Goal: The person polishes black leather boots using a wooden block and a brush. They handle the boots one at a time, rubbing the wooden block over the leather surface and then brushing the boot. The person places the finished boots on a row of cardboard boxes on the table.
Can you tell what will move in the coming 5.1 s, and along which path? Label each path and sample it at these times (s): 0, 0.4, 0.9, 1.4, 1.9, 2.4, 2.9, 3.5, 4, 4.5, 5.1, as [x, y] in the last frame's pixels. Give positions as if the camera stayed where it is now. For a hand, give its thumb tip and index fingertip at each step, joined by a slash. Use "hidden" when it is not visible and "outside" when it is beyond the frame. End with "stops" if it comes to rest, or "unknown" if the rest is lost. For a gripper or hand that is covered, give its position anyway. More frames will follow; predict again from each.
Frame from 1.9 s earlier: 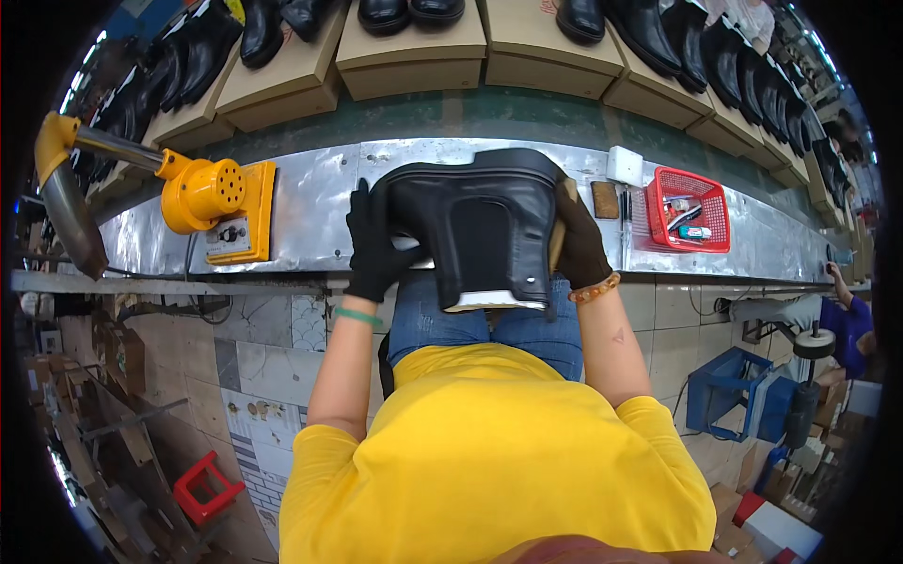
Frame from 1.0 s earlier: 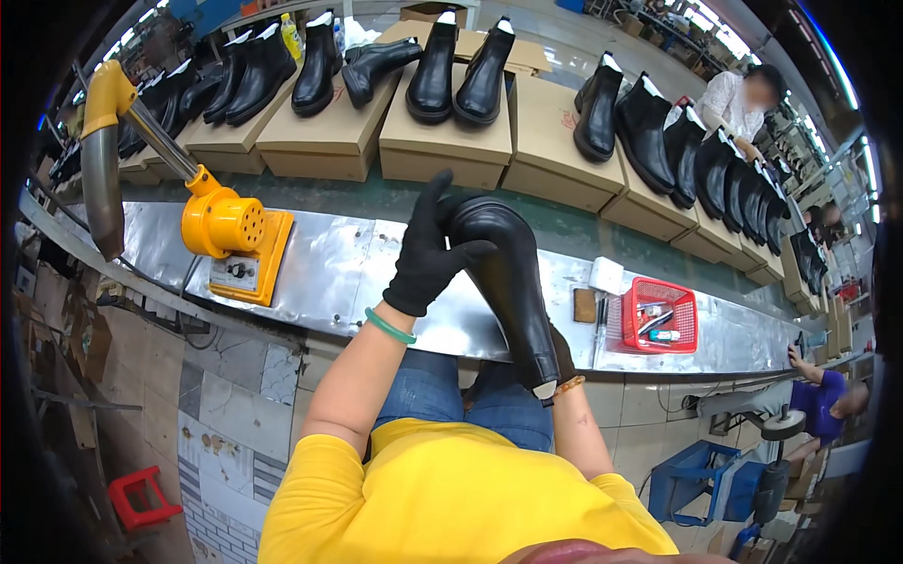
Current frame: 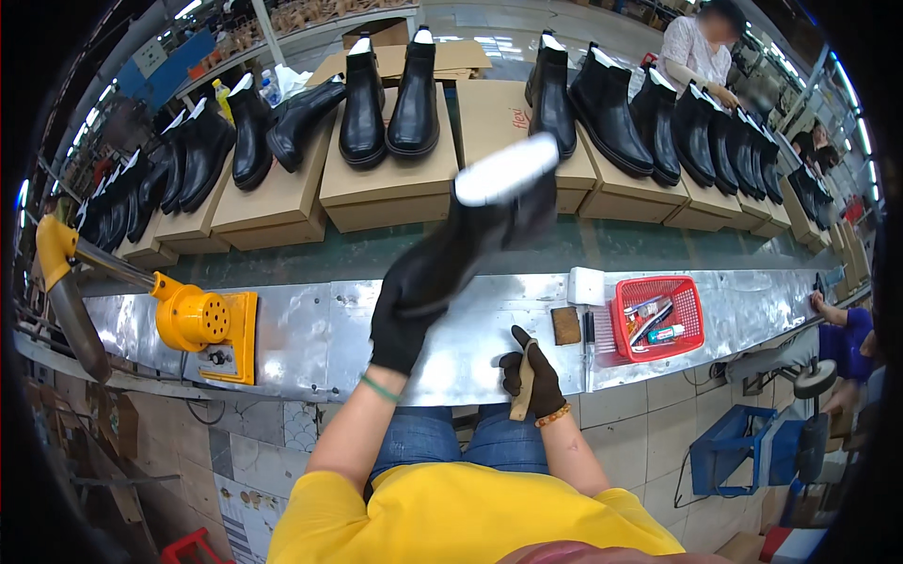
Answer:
black leather ankle boot: [473, 233] [515, 108] [508, 123] stops
black leather ankle boot: [413, 99] [413, 99] [418, 103] [423, 130] [384, 348] [361, 369] [328, 372] [171, 421] [164, 411] [358, 390] [394, 384]
flat wooden hand tool: [523, 384] [518, 383] [520, 383] [527, 376] [499, 360] [463, 388] [431, 403] [426, 354] [456, 347] [458, 355] [458, 344]
left hand: [396, 279]/[415, 256] [512, 170]/[497, 165] [431, 128]/[416, 137] [410, 175]/[421, 173] [298, 386]/[282, 346] [284, 403]/[258, 360] [260, 402]/[282, 355] [143, 453]/[139, 414] [129, 437]/[127, 403] [308, 376]/[338, 357] [361, 361]/[390, 351]
right hand: [535, 344]/[514, 330] [525, 349]/[505, 336] [530, 345]/[509, 333] [537, 338]/[514, 325] [510, 310]/[470, 308] [450, 372]/[437, 321] [414, 392]/[404, 336] [406, 343]/[402, 326] [435, 339]/[435, 334] [519, 320]/[454, 335] [486, 307]/[443, 324]

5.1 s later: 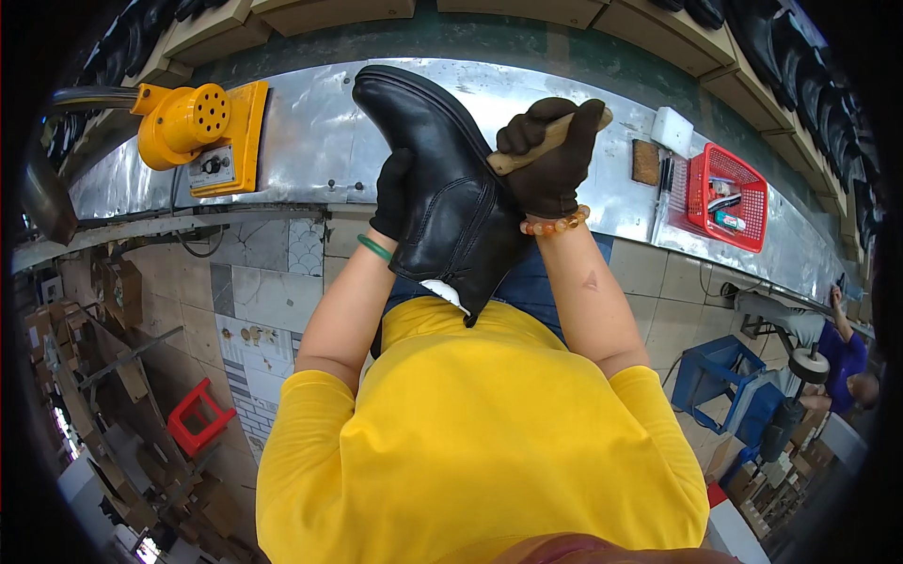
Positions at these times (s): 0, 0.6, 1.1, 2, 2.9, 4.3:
black leather ankle boot: [440, 183] [439, 181] [438, 99] [455, 160] [470, 113] [499, 153]
flat wooden hand tool: [550, 138] [498, 125] [621, 98] [565, 109] [617, 119] [614, 204]
left hand: [403, 150]/[439, 144] [409, 147]/[447, 142] [443, 110]/[414, 26] [447, 116]/[469, 89] [496, 147]/[437, 24] [428, 123]/[437, 102]
right hand: [598, 103]/[534, 109] [459, 114]/[465, 133] [581, 56]/[576, 29] [526, 86]/[513, 49] [582, 84]/[568, 36] [608, 175]/[609, 171]

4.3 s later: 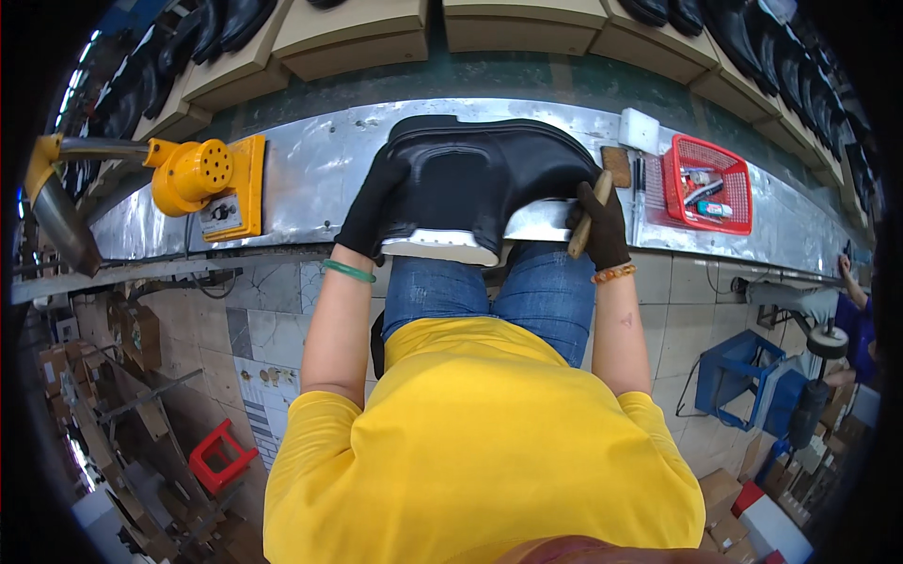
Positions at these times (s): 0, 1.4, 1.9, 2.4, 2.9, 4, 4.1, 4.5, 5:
black leather ankle boot: [473, 180] [435, 177] [421, 172] [615, 10] outside outside stops
black leather ankle boot: outside outside outside outside outside outside outside [428, 90] [429, 185]
flat wooden hand tool: [591, 213] [580, 159] [567, 168] [598, 160] [608, 32] outside [470, 28] [498, 201] [572, 208]
left hand: [403, 161]/[413, 141] [329, 195]/[368, 172] [327, 170]/[363, 155] [533, 76]/[533, 37] [439, 218]/[421, 181] [441, 208]/[415, 173] [443, 191]/[420, 160] [413, 122]/[442, 108] [360, 217]/[400, 169]
right hand: [581, 186]/[583, 182] [534, 171]/[553, 134] [535, 180]/[560, 149] [619, 122]/[610, 121] [599, 0]/[606, 9] [448, 15]/outside [450, 45]/[466, 2] [474, 210]/[485, 164] [585, 140]/[559, 129]

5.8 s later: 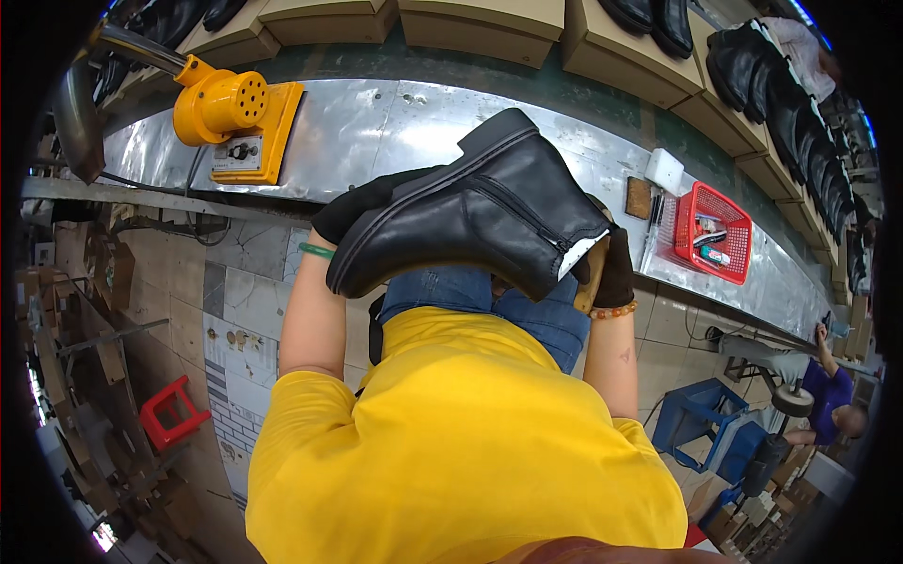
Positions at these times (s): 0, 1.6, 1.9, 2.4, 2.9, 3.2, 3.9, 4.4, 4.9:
black leather ankle boot: [480, 214] [529, 139] [526, 123] [419, 162] [245, 202] [206, 201] [466, 193] [492, 203] [495, 208]
flat wooden hand tool: [593, 271] [608, 115] [605, 101] [466, 85] [494, 140] [511, 165] [591, 106] [568, 67] [546, 48]
left hand: [396, 173]/[439, 175] [532, 78]/[525, 42] [498, 83]/[511, 86] [371, 158]/[414, 139] [187, 233]/[210, 188] [151, 241]/[168, 198] [408, 164]/[456, 154] [446, 170]/[483, 175] [459, 178]/[483, 184]
right hand: [620, 223]/[582, 203] [566, 77]/[573, 44] [573, 54]/[577, 38] [404, 56]/[415, 30] [480, 96]/[479, 95] [508, 126]/[506, 122] [635, 81]/[591, 79] [608, 42]/[574, 48] [530, 19]/[525, 41]

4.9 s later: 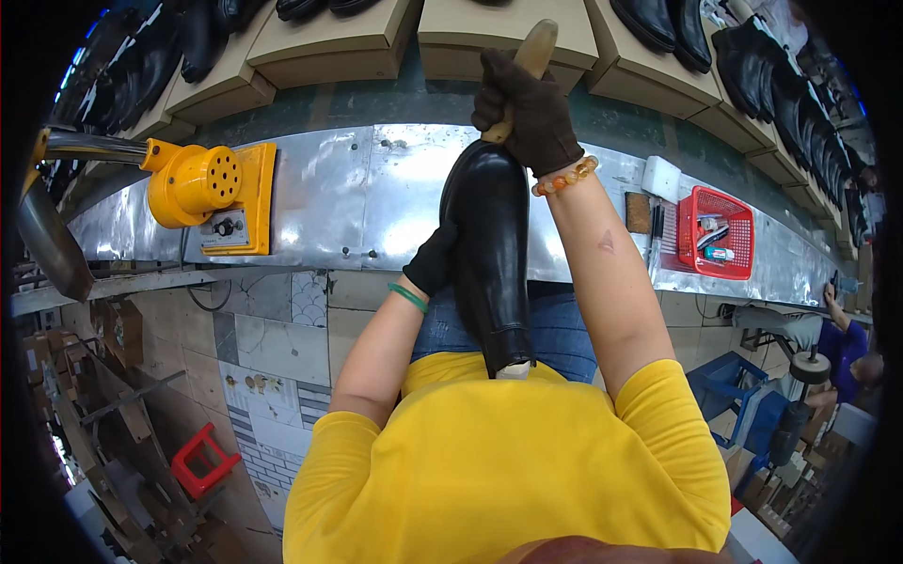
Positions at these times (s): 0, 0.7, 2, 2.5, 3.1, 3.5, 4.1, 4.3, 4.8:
black leather ankle boot: [490, 251] [521, 266] [550, 208] [494, 199] [553, 194] [581, 180] [650, 25] outside [619, 3]
flat wooden hand tool: [519, 82] [601, 188] [622, 223] [613, 232] [622, 217] [619, 192] [610, 151] [603, 73] [581, 100]
left hand: [448, 221]/[474, 218] [495, 219]/[495, 218] [470, 153]/[481, 121] [405, 155]/[418, 131] [491, 147]/[490, 97] [566, 98]/[562, 59] [498, 243]/[488, 199] stops
right hand: [496, 51]/[494, 76] [578, 186]/[571, 162] [616, 216]/[610, 204] [604, 227]/[608, 207] [599, 231]/[598, 206] [589, 244]/[569, 224] [635, 105]/[622, 95] [622, 39]/[620, 34] [592, 50]/[612, 50]

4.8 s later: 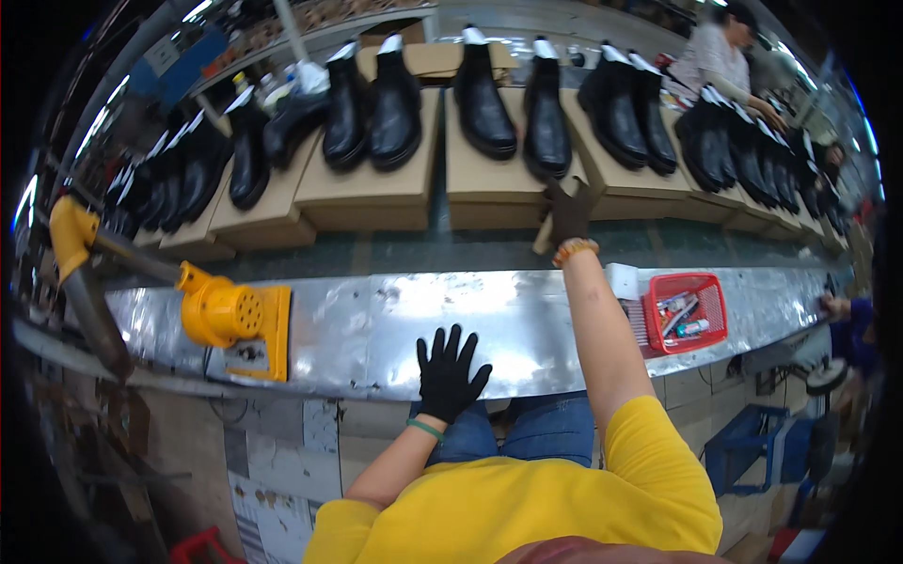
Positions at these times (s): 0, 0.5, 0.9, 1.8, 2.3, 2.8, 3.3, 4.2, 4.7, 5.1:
black leather ankle boot: [293, 127] [293, 127] [326, 118] [328, 99] [387, 194] [459, 354] [449, 380] [334, 426] [258, 454] [218, 434]
flat wooden hand tool: [547, 230] [499, 284] [502, 298] [498, 294] [501, 288] [535, 329] [540, 349] [452, 408] [392, 437] [427, 406]
left hand: [488, 368]/[476, 336] [411, 288]/[410, 273] [287, 155]/[264, 139] [279, 129]/[272, 123] [274, 278]/[280, 251] [361, 343]/[344, 302] [358, 356]/[340, 327] [294, 411]/[325, 367] [257, 419]/[266, 383] [202, 423]/[206, 391]
right hand: [550, 182]/[568, 174] [488, 290]/[498, 270] [490, 304]/[498, 283] [499, 299]/[499, 284] [495, 297]/[499, 278] [529, 330]/[509, 322] [534, 355]/[516, 335] [428, 412]/[421, 377] [365, 439]/[363, 427] [399, 407]/[397, 385]

